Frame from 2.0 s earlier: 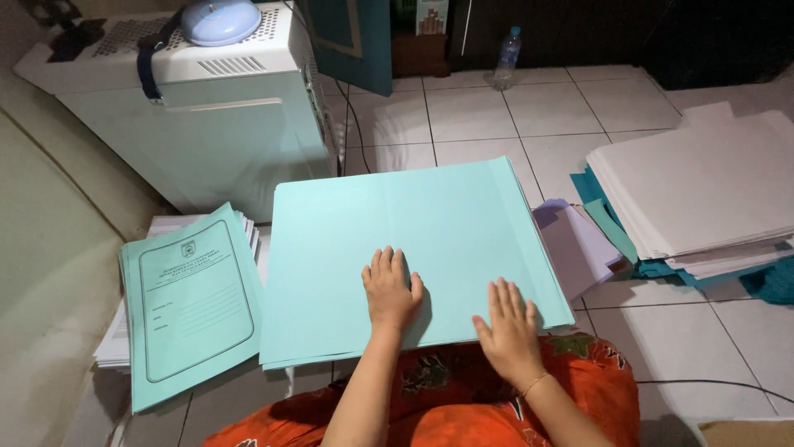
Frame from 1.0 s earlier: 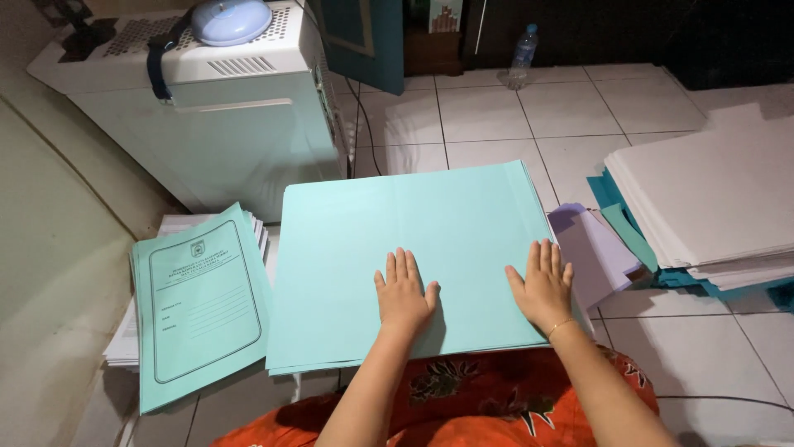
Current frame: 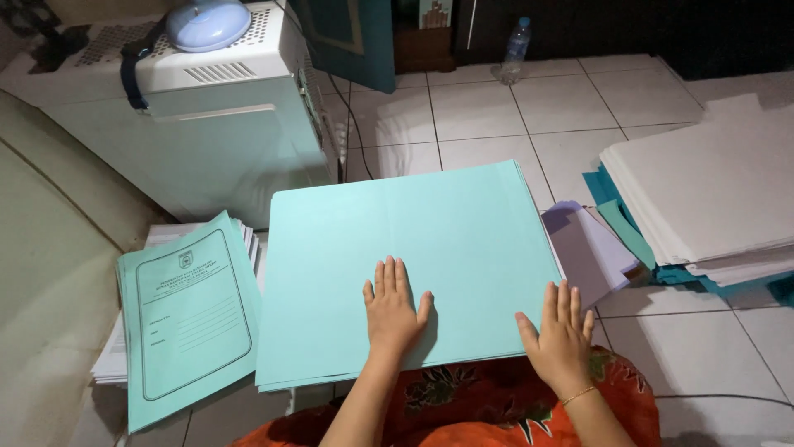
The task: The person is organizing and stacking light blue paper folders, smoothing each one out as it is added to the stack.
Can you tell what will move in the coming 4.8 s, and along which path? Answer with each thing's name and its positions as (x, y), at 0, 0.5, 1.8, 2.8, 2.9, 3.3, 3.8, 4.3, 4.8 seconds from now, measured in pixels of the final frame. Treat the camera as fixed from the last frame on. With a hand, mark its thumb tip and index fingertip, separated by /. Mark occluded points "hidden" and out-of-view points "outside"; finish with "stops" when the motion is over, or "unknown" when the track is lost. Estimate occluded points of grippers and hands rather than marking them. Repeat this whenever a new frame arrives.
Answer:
left hand: (427, 293)/(398, 262) (428, 296)/(399, 264) (425, 292)/(401, 263) (443, 281)/(403, 255) (438, 255)/(400, 232) (422, 210)/(392, 189) (445, 322)/(411, 288) (425, 203)/(394, 184) (415, 329)/(388, 293)
right hand: (520, 316)/(552, 283) (472, 198)/(496, 175) (523, 325)/(540, 291) (504, 287)/(527, 259) stops

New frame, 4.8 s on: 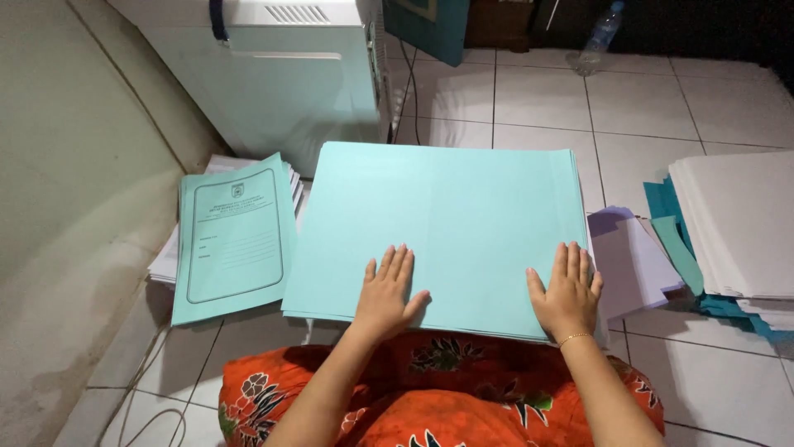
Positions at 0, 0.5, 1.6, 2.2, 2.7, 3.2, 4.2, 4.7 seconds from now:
left hand: (430, 291)/(411, 254) (426, 297)/(406, 266) (460, 187)/(437, 161) (460, 283)/(435, 246) (464, 194)/(436, 166) (464, 239)/(440, 206) (339, 282)/(306, 264) (456, 271)/(429, 240)

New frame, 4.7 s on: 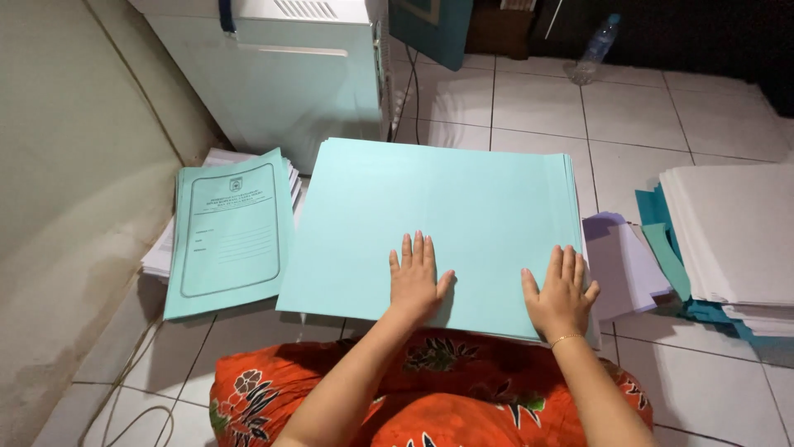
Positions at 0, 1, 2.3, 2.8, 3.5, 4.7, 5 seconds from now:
left hand: (454, 272)/(428, 241) (449, 295)/(429, 257) (367, 300)/(354, 262) (416, 292)/(392, 258) (419, 288)/(397, 256) (405, 280)/(390, 251) (320, 265)/(297, 246)
right hand: (526, 271)/(556, 252) (526, 274)/(557, 251) (525, 273)/(554, 254) (535, 271)/(548, 261) (464, 290)/(481, 267) (463, 287)/(470, 260) (545, 288)/(565, 269)

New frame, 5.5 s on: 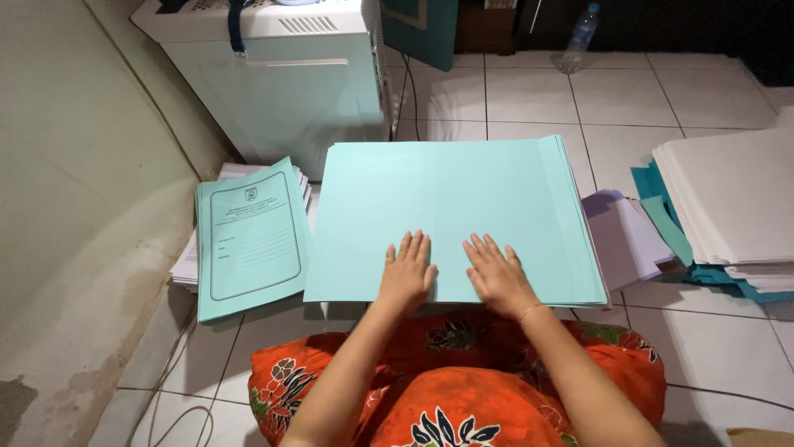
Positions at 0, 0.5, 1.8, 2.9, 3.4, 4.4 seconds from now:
light blue folder with printed cover: (253, 237) (253, 237) (253, 237) (255, 234) (257, 238) (501, 216)
stack of opened light blue folders: (449, 219) (449, 219) (453, 220) (421, 211) stops
left hand: (434, 266)/(427, 239) (392, 249)/(366, 230) (352, 246)/(318, 234) (262, 294)/(231, 323) (259, 295)/(258, 306) (453, 300)/(440, 281)
right hand: (468, 269)/(463, 244) (518, 253)/(540, 235) (580, 262)/(599, 250) (297, 252)/(299, 229) (296, 250)/(308, 228) (561, 260)/(558, 241)

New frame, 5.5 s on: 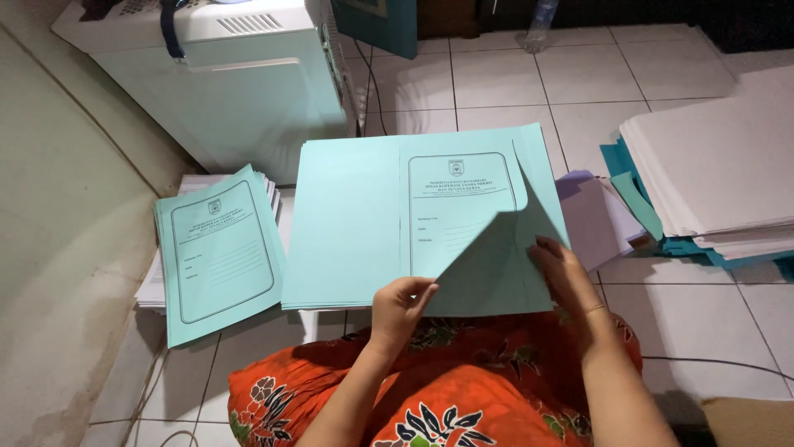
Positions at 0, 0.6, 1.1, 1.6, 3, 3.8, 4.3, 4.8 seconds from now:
light blue folder with printed cover: (478, 236) (416, 218) (418, 216) (417, 216) stops
left hand: (438, 285)/(435, 283) (349, 296)/(352, 304) (361, 293)/(359, 300) (365, 294)/(362, 301) (447, 242)/(417, 211) stops
right hand: (531, 248)/(534, 238) (528, 243)/(539, 232) (518, 240)/(548, 231) (514, 239)/(548, 228) (549, 238)/(545, 219) (489, 135)/(519, 120) (525, 201)/(551, 182) (516, 200)/(542, 186)

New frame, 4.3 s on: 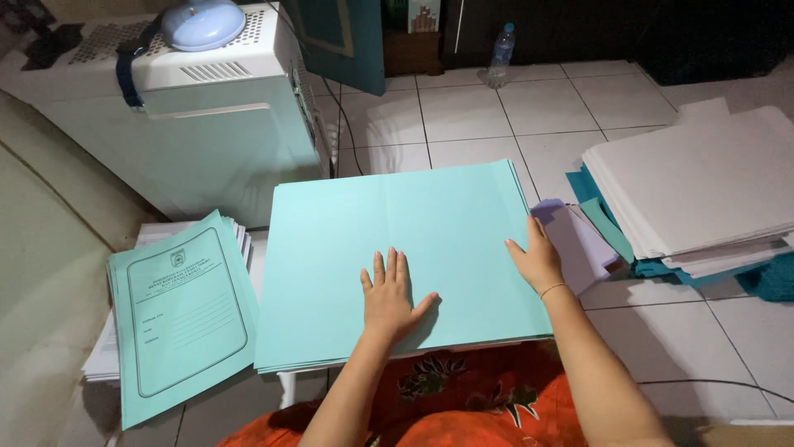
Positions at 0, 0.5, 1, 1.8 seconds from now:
right hand: (508, 240)/(530, 219) (499, 240)/(522, 223) (465, 174)/(492, 159) (497, 296)/(528, 266)

